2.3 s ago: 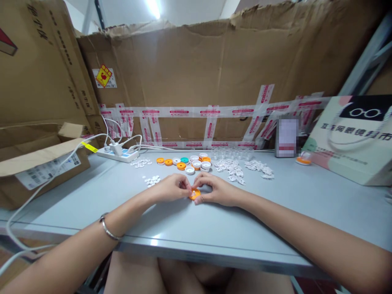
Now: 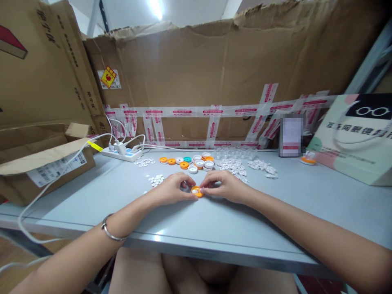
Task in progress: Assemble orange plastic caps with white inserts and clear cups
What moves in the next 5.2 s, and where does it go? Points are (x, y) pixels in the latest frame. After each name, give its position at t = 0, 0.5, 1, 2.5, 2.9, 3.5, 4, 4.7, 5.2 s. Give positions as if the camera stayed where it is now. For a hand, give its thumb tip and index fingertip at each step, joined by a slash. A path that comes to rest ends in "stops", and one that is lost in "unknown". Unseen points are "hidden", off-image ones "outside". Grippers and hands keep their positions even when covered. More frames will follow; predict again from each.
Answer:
orange plastic cap: (197, 192) (196, 200) (195, 203) (195, 202) (195, 203) (195, 202) (193, 202) (189, 197) (189, 196)
small white disc: (199, 189) (198, 198) (198, 200) (198, 201) (198, 201) (198, 201) (196, 201) (191, 194) (191, 195)
white round cap insert: (209, 164) (209, 164) (209, 164) (209, 164) (209, 164) (208, 165) (210, 161) (192, 184) (191, 184)
left hand: (199, 198)/(196, 189) (197, 204)/(195, 199) (197, 205)/(197, 201) (195, 207)/(196, 202) (195, 206)/(195, 202) (194, 205)/(195, 202) (194, 204)/(194, 201) (191, 202)/(186, 197) (192, 200)/(190, 194)
right hand: (200, 191)/(199, 190) (196, 199)/(194, 199) (197, 201)/(194, 201) (201, 207)/(197, 202) (200, 211)/(199, 208) (205, 172)/(206, 172) (206, 162)/(211, 158) (196, 186)/(189, 178) (194, 187)/(188, 181)

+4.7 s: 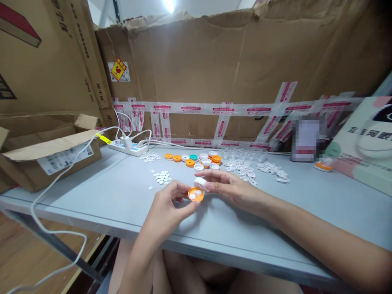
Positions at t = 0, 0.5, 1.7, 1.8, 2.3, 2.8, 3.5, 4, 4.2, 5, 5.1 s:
white round cap insert: (200, 182) (199, 183) (197, 189) (196, 189) (197, 184) (196, 188) (196, 191) (196, 193) (197, 194) (202, 193) (202, 193)
left hand: (198, 201)/(193, 195) (199, 198)/(197, 193) (198, 198)/(196, 190) (198, 198)/(196, 190) (197, 194)/(196, 190) (197, 194)/(194, 190) (196, 197)/(193, 191) (198, 201)/(193, 193) (197, 202)/(192, 192) (195, 204)/(201, 191) (195, 201)/(199, 189)
right hand: (205, 185)/(196, 176) (203, 186)/(196, 179) (199, 198)/(194, 184) (199, 198)/(193, 184) (200, 189)/(193, 182) (199, 192)/(192, 184) (198, 201)/(193, 188) (196, 204)/(191, 191) (197, 205)/(190, 191) (210, 195)/(205, 176) (231, 173)/(228, 168)

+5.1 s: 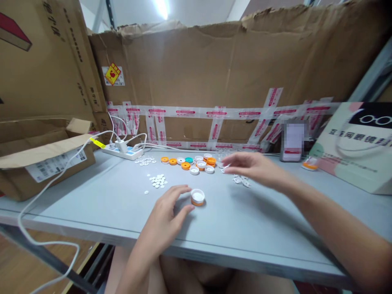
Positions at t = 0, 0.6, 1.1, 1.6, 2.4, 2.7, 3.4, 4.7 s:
orange plastic cap: (198, 200) (198, 200) (200, 201) (204, 192) (204, 197) (201, 200) (201, 200) hidden
left hand: (191, 205)/(195, 192) (191, 202)/(194, 193) (194, 208)/(203, 194) (198, 195)/(204, 200) (199, 197)/(208, 192) (202, 200)/(208, 199) (196, 201)/(197, 187) (209, 207)/(219, 193)
right hand: (226, 176)/(223, 170) (277, 180)/(273, 179) (210, 203)/(208, 187) (201, 203)/(200, 190) (204, 205)/(202, 191) (202, 207)/(204, 198) (236, 161)/(235, 161) (217, 204)/(213, 197)

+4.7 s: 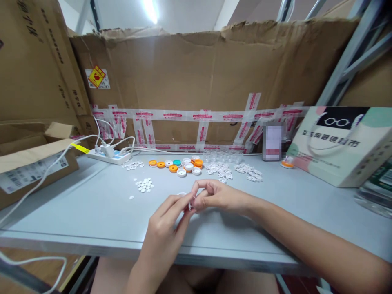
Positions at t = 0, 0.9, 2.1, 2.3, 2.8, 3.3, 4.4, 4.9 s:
white slotted basket piece: (191, 204) (184, 201) (184, 201) (182, 201) stops
white plastic stem piece: hidden (242, 169) (191, 204) (188, 205) (184, 206) (184, 206) (183, 204) (182, 202)
left hand: (190, 210)/(198, 195) (184, 207)/(186, 195) (183, 207)/(188, 198) (180, 203)/(185, 200) (177, 202)/(181, 197) (178, 203)/(183, 196) (179, 205)/(182, 196) (180, 206)/(182, 194)
right hand: (196, 206)/(194, 200) (242, 171)/(243, 173) (187, 202)/(188, 202) (186, 202)/(186, 203) (181, 201)/(183, 204) (185, 203)/(184, 205) (183, 200)/(182, 205) (182, 200)/(183, 209)

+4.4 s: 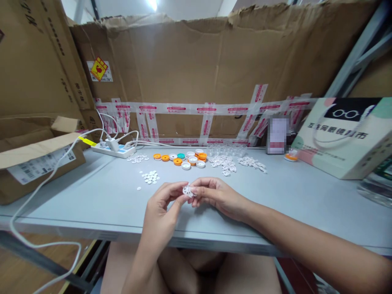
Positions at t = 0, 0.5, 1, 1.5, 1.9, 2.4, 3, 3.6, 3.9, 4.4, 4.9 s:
white slotted basket piece: hidden hidden hidden (218, 173) (216, 171) (217, 168) (210, 171) (191, 190) (187, 192) stops
right hand: (191, 189)/(190, 194) (190, 189)/(190, 198) (233, 172)/(227, 171) (218, 175)/(222, 174) (214, 176)/(211, 169) (214, 170)/(221, 171) (206, 173)/(214, 170) (192, 195)/(188, 191) (193, 197)/(184, 190) (195, 199)/(183, 194) (194, 199)/(185, 193)

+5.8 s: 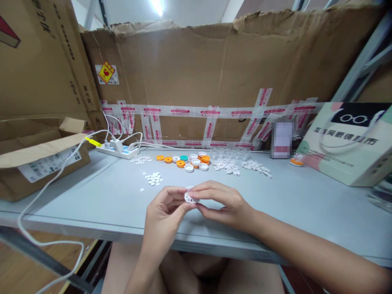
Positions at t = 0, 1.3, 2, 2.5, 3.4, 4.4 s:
white slotted basket piece: (189, 197) (189, 196) (188, 196) (193, 195) (194, 194) (197, 198)
white plastic stem piece: (190, 199) (191, 198) (192, 195) (195, 194) (196, 193) (199, 196)
white slotted basket piece: (190, 198) (190, 196) (195, 194) (195, 193) (195, 193) (198, 196)
left hand: (194, 201)/(188, 195) (194, 202)/(190, 196) (192, 200)/(189, 196) (193, 199)/(194, 194) (193, 199)/(196, 191) (196, 202)/(201, 193)
right hand: (198, 206)/(186, 200) (198, 205)/(191, 200) (196, 200)/(194, 192) (197, 195)/(199, 192) (198, 192)/(200, 187) (199, 196)/(206, 182)

